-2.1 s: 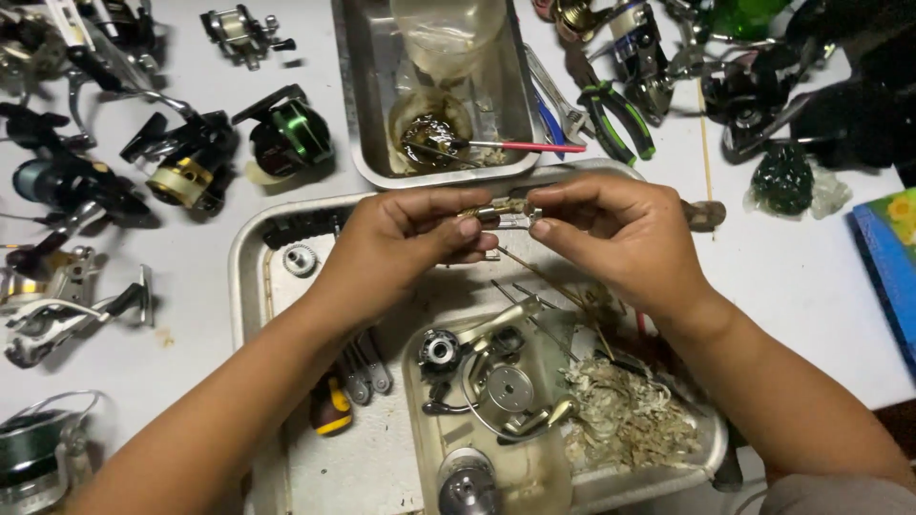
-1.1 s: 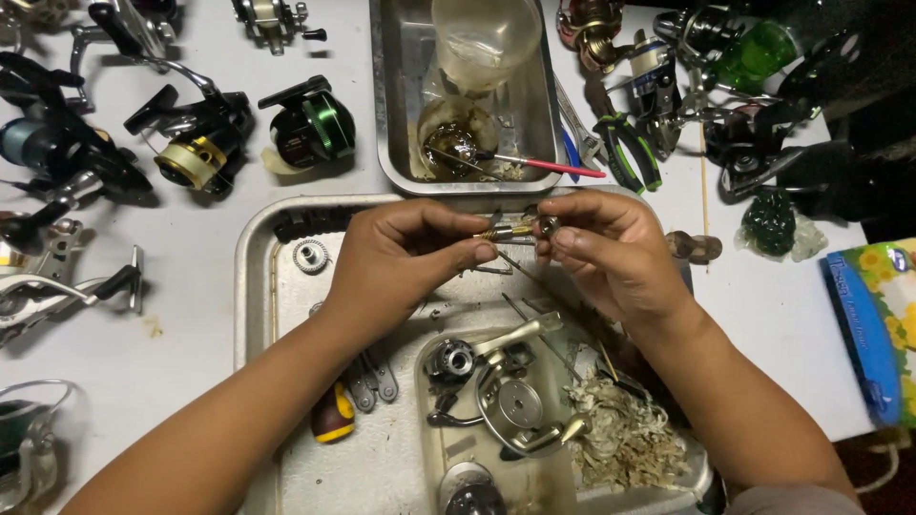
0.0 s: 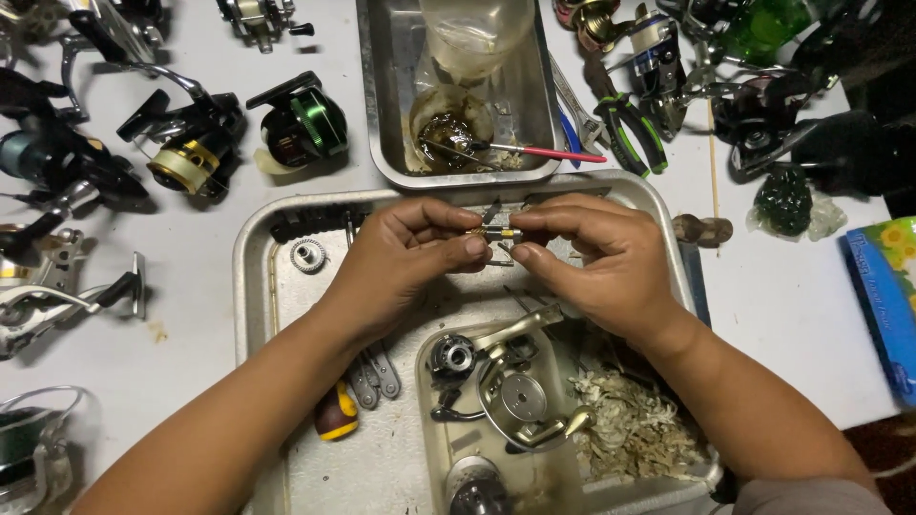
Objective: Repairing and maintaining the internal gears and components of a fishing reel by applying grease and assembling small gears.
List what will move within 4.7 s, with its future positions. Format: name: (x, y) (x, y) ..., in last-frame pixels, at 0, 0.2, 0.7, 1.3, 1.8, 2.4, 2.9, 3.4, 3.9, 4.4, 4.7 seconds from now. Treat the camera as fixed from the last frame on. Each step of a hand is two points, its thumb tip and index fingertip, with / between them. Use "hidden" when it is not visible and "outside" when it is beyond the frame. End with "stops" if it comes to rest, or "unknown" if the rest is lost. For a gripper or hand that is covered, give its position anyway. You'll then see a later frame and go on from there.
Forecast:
brass pinion gear with bearing: (499, 233) (499, 235) (500, 245) (508, 233) (509, 296) (454, 353) (449, 357) stops
left hand: (482, 247)/(475, 222) (483, 248)/(477, 222) (488, 257)/(486, 236) (480, 249)/(483, 236) (452, 211)/(473, 191) (356, 290)/(394, 250) (382, 309)/(419, 265) (382, 314)/(416, 264) (383, 315)/(420, 265) stops
right hand: (517, 246)/(519, 217) (514, 248)/(517, 221) (506, 261)/(506, 232) (523, 240)/(524, 214) (518, 301)/(522, 285) (465, 356)/(464, 341) (458, 360)/(456, 348) (456, 363)/(458, 350) (457, 363)/(455, 352) (451, 363)/(448, 352) (449, 366)/(451, 352)

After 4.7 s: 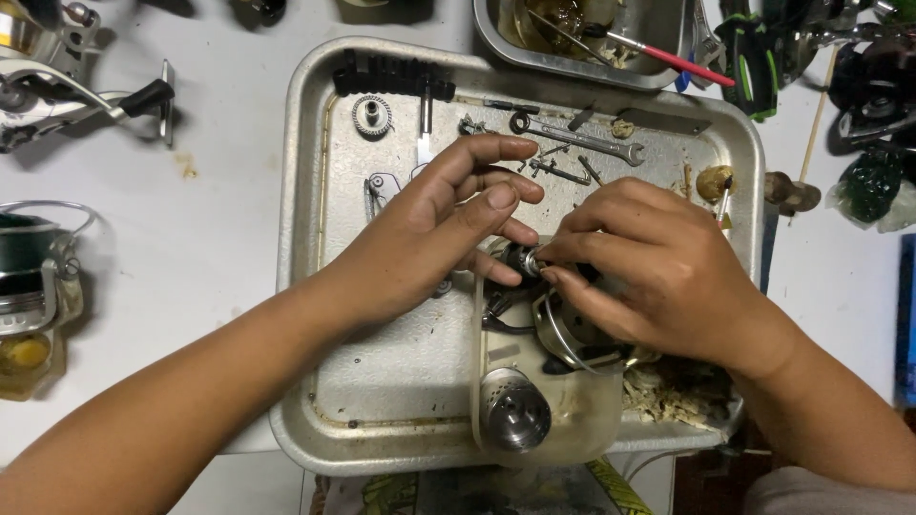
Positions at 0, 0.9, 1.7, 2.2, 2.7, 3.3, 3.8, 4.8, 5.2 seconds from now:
crumpled dirty tissue wad: (670, 338) (670, 338) (670, 338) (670, 338) (670, 338) (660, 340) (801, 240) (753, 25) (752, 28)
left hand: (512, 193)/(536, 154) (513, 197)/(537, 155) (516, 198)/(537, 154) (516, 196)/(537, 153) (504, 181)/(524, 143) (776, 117)/(707, 56) (857, 68)/(839, 44) (748, 4)/outside (750, 24)/outside
right hand: (541, 270)/(547, 255) (548, 272)/(544, 257) (544, 274)/(549, 254) (550, 272)/(555, 257) (829, 203)/(846, 163) (654, 351)/(660, 323) (825, 229)/(816, 215) (749, 12)/(758, 9) (737, 25)/(753, 11)

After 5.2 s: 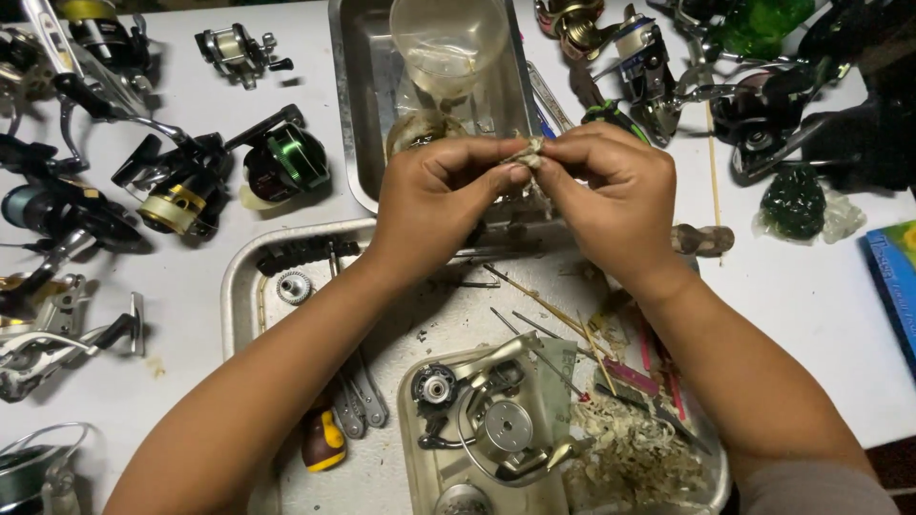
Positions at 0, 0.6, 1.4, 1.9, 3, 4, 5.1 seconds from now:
crumpled dirty tissue wad: (528, 169) (523, 174) (518, 187) (510, 182) (533, 163) (571, 122) (561, 186)
left hand: (525, 168)/(524, 137) (524, 171)/(517, 144) (523, 185)/(524, 161) (509, 168)/(509, 143) (517, 219)/(537, 148) (482, 172)/(478, 64) (527, 230)/(548, 135)
right hand: (533, 158)/(538, 148) (527, 167)/(522, 164) (523, 179)/(524, 181) (516, 183)/(516, 166) (538, 164)/(533, 138) (567, 129)/(577, 98) (558, 145)/(551, 127)

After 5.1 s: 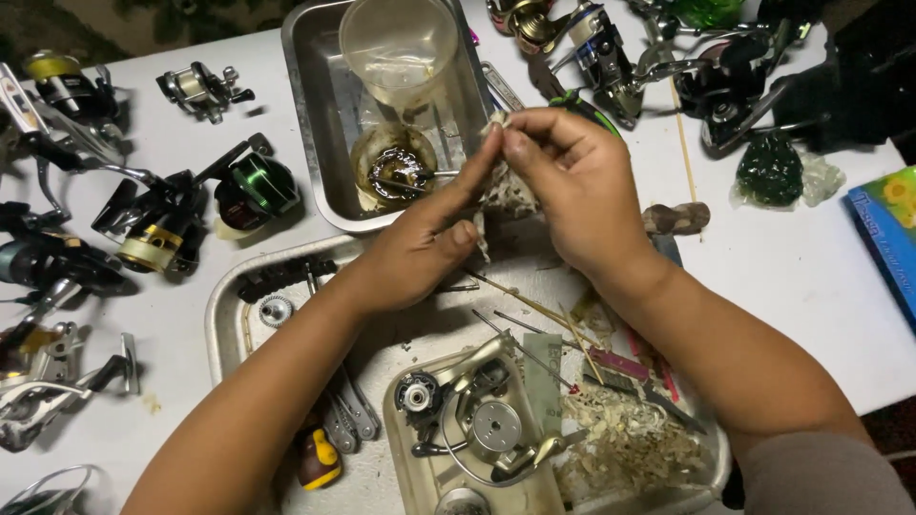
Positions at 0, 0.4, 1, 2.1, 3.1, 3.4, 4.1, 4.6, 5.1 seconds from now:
crumpled dirty tissue wad: (504, 183) (501, 187) (486, 187) (484, 196) (452, 174) (465, 167) (464, 160) (420, 145) (485, 166)
left hand: (473, 231)/(492, 134) (473, 202)/(479, 167) (470, 198)/(469, 184) (483, 197)/(471, 182) (460, 177)/(460, 139) (464, 184)/(466, 148) (466, 177)/(460, 146) (412, 141)/(415, 114) (481, 194)/(480, 140)
right hand: (505, 142)/(498, 125) (494, 169)/(481, 146) (500, 158)/(488, 141) (487, 176)/(499, 89) (471, 188)/(453, 139) (474, 194)/(475, 165) (483, 178)/(482, 157) (455, 222)/(435, 174) (491, 171)/(492, 144)

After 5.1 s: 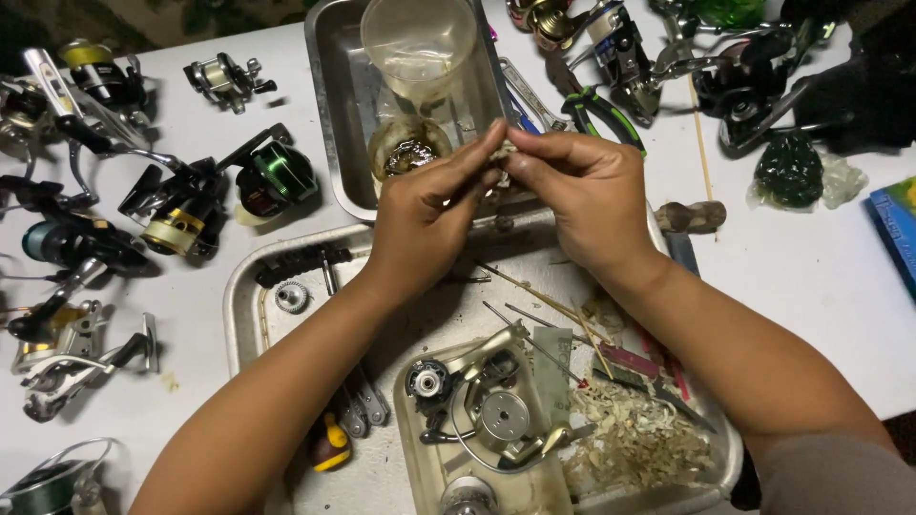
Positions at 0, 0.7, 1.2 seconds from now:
left hand: (498, 185)/(499, 130) (400, 123)/(453, 95) (442, 159)/(493, 122)
right hand: (508, 163)/(510, 136) (514, 150)/(505, 123) (523, 134)/(521, 114)

